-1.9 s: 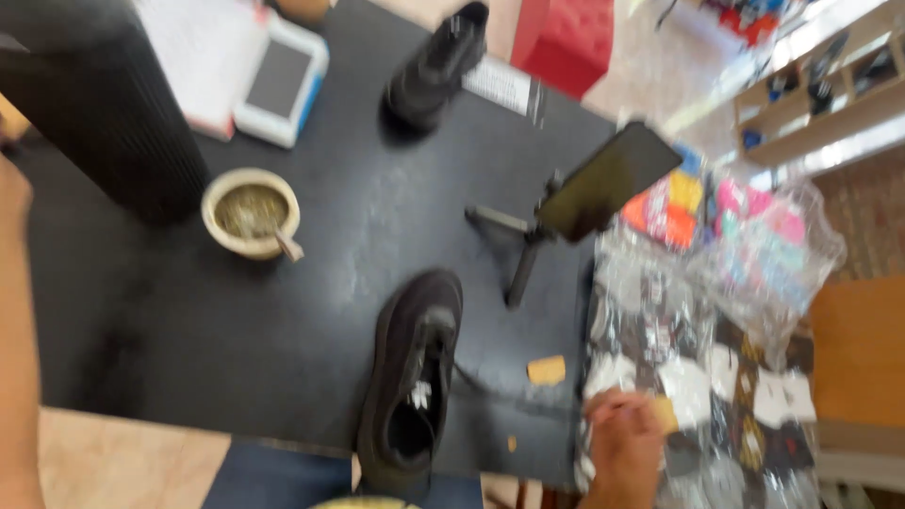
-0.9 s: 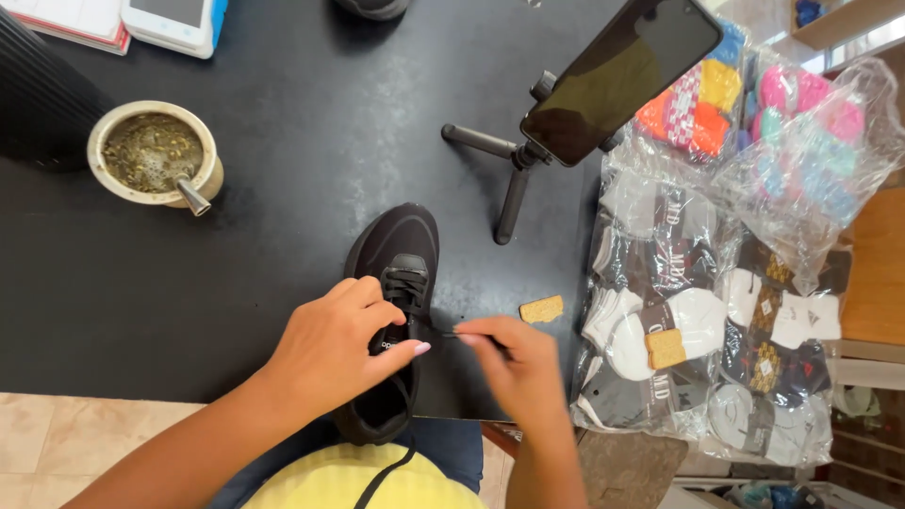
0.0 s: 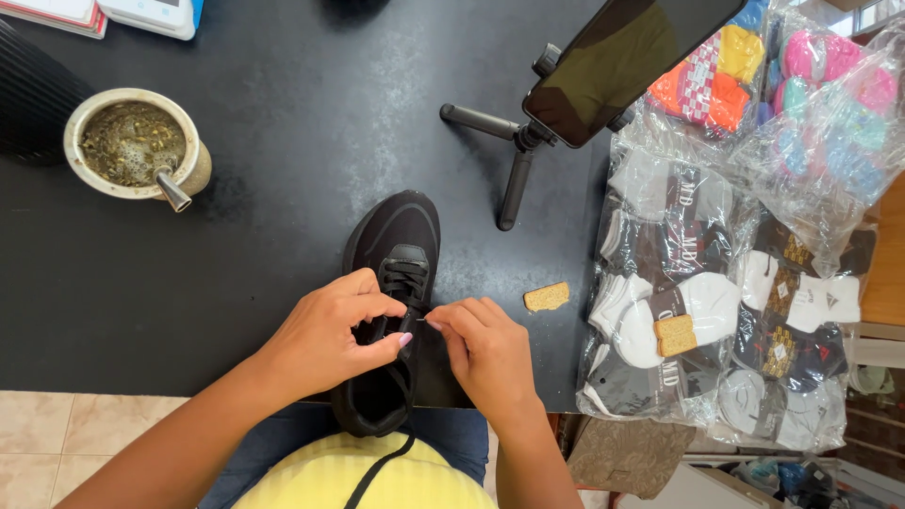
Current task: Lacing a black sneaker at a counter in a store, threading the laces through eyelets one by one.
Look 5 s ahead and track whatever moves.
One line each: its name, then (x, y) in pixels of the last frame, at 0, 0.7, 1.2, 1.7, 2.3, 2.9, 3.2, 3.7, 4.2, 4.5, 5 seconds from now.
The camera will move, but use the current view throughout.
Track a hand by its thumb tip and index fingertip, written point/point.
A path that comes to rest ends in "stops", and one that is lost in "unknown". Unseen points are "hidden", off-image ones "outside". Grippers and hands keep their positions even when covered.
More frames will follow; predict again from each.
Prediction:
black shoelace: (417, 314) (428, 312) (417, 308) (414, 305) (418, 295) (424, 288) (430, 301) (370, 313) (383, 301) (403, 299) (398, 317)
left hand: (400, 342)/(402, 322) (403, 372)/(399, 366) (393, 314)/(374, 332) (399, 321)/(384, 329) (402, 314)/(392, 324) (406, 310)/(389, 323) (402, 312)/(386, 327) (203, 307)/(204, 312) (272, 363)/(275, 318) (355, 316)/(355, 302) (335, 325)/(313, 342)
right hand: (436, 318)/(433, 326) (459, 323)/(453, 326) (437, 319)/(435, 325) (437, 318)/(431, 323) (432, 325)/(421, 314) (430, 307)/(438, 304) (415, 344)/(435, 299) (408, 355)/(447, 304) (408, 355)/(436, 301) (408, 360)/(438, 300) (408, 357)/(429, 293)

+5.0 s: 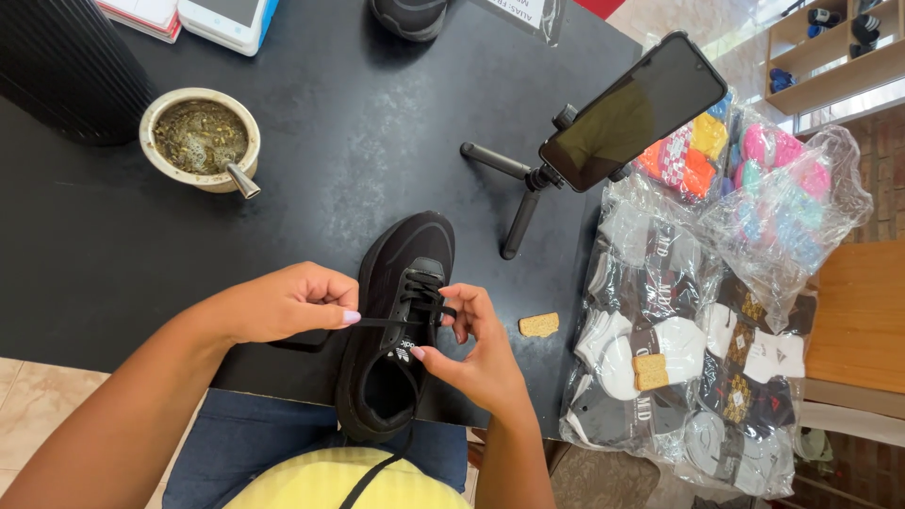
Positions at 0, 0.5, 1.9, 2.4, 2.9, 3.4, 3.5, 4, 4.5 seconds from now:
black shoelace: (407, 318) (398, 327) (424, 351) (445, 346) (413, 306) (415, 301) (415, 301) (368, 308) (303, 306)
left hand: (353, 317)/(331, 330) (327, 348)/(307, 363) (391, 354)/(384, 375) (377, 336)/(392, 339) (176, 383)/(199, 333) (396, 317)/(380, 313) (396, 305)/(379, 311) (260, 302)/(249, 325) outside
right hand: (417, 353)/(443, 296) (421, 348)/(441, 303) (437, 358)/(428, 362) (567, 441)/(540, 431) (531, 386)/(526, 379) (408, 347)/(408, 339) (392, 355)/(409, 341) (402, 366)/(403, 327) (402, 360)/(403, 325)

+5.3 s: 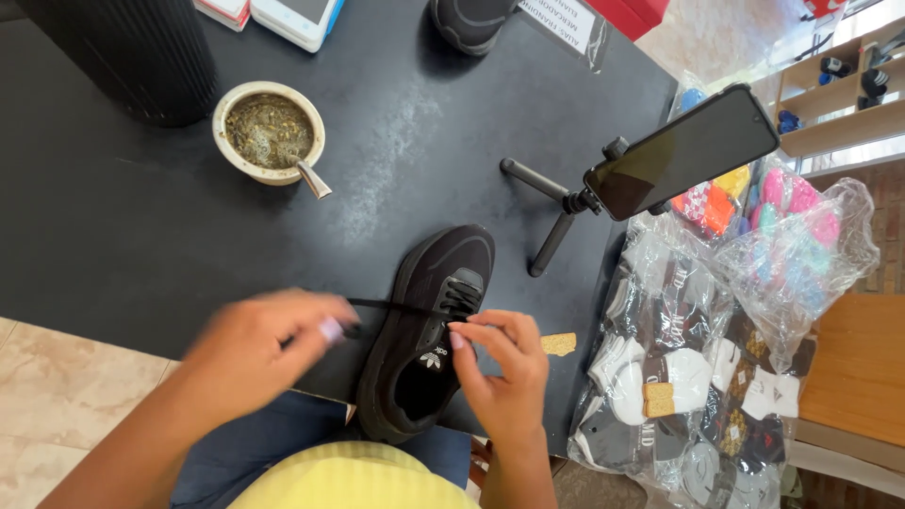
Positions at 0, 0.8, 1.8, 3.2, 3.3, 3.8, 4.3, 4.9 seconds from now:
black shoelace: (413, 310) (442, 311) (380, 306) (434, 308) (436, 308) (433, 308) (441, 311) (429, 309)
left hand: (328, 334)/(344, 321) (428, 326)/(394, 338) (105, 287)/(125, 298) (432, 314)/(410, 317) (430, 316)/(408, 318) (431, 350)/(411, 323) (429, 345)/(422, 318) (427, 343)/(421, 314)
right hand: (460, 333)/(454, 330) (460, 344)/(441, 336) (454, 347)/(442, 341) (439, 328)/(438, 325) (437, 325)/(437, 328) (438, 325)/(438, 327) (487, 341)/(476, 336) (525, 355)/(519, 344)

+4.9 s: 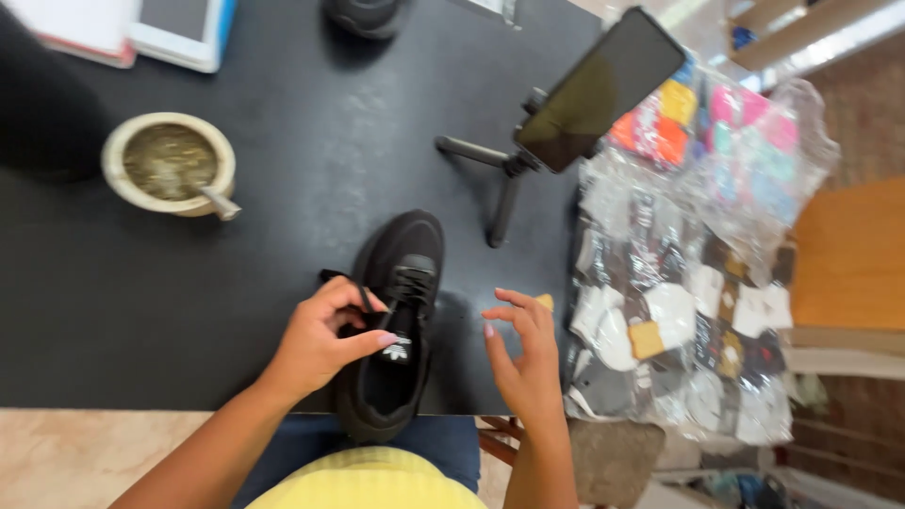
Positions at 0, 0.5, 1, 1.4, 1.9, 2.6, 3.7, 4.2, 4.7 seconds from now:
black shoelace: (392, 304) (375, 303) (395, 311) (427, 350) (415, 327) (411, 314) (471, 342) (512, 343) (504, 334)
left hand: (390, 338)/(380, 311) (389, 333)/(380, 314) (385, 330)/(360, 321) (379, 325)/(343, 326) (367, 298)/(360, 284) (365, 282)/(357, 322) (396, 344)/(398, 275) (403, 346)/(406, 311) (346, 339)/(347, 299)
right hand: (487, 328)/(479, 319) (389, 319)/(398, 319) (460, 389)/(471, 394) (538, 446)/(538, 450) (533, 436)/(530, 444) (528, 440)/(526, 446) (657, 433)/(665, 418) (708, 399)/(689, 401) (656, 378)/(647, 358)

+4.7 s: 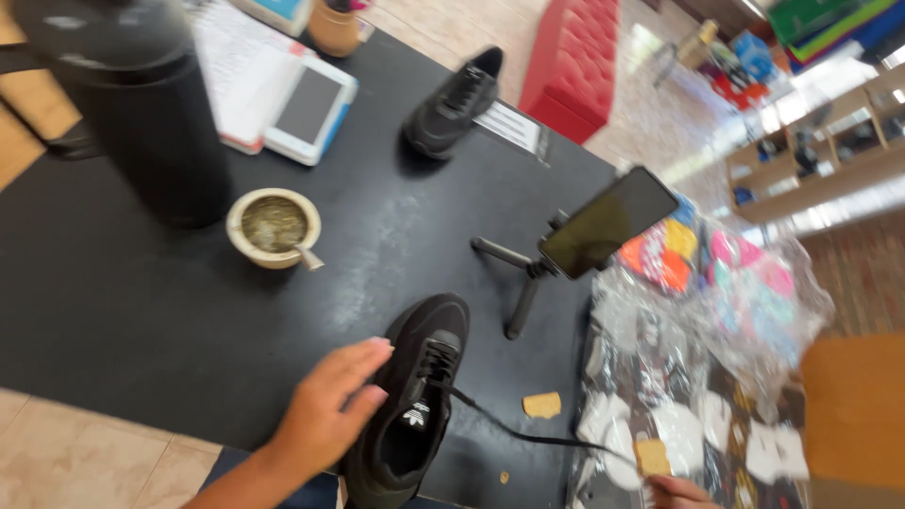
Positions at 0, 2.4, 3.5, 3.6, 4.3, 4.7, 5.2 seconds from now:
black shoelace: (509, 430) hidden (478, 418) (465, 425) (514, 418) (517, 416) (508, 420)
mate cup with metal straw: (274, 228) (570, 394) (431, 308) (373, 274) (278, 244) stops
left hand: (379, 387)/(388, 351) (553, 448)/(565, 342) (443, 367)/(424, 270) (387, 326)/(360, 249) (311, 279)/(268, 231) (350, 405)/(377, 400) (391, 426)/(412, 441)
right hand: (663, 501)/(654, 478) outside/(491, 501) (507, 396)/(512, 387) (508, 398)/(512, 387) (701, 489)/(694, 493) (688, 462)/(676, 459) (679, 481)/(668, 481)

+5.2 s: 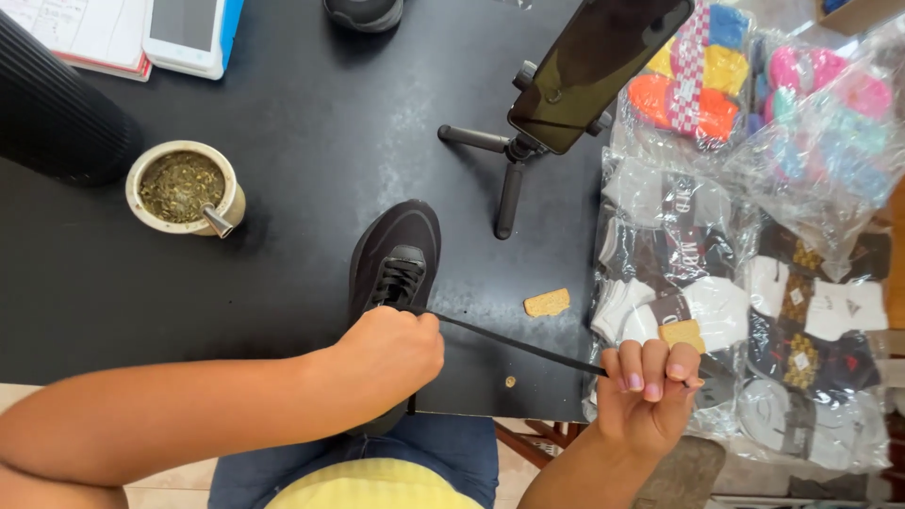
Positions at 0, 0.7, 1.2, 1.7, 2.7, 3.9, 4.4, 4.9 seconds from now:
black shoelace: (488, 335) (483, 333) (416, 317) (418, 315) (415, 309) stops
left hand: (372, 355)/(397, 366) (431, 358)/(437, 360) (213, 382)/(206, 409) (378, 340)/(381, 346) (401, 330)/(392, 341) (395, 332)/(387, 338) (397, 323)/(382, 347) (392, 320)/(396, 326)
right hand: (689, 381)/(675, 383) (671, 377)/(663, 379) (663, 386)/(653, 377) (437, 341)/(436, 344) (431, 322)/(429, 328) (419, 362)/(414, 323) (430, 316)/(436, 320) (405, 351)/(443, 314)

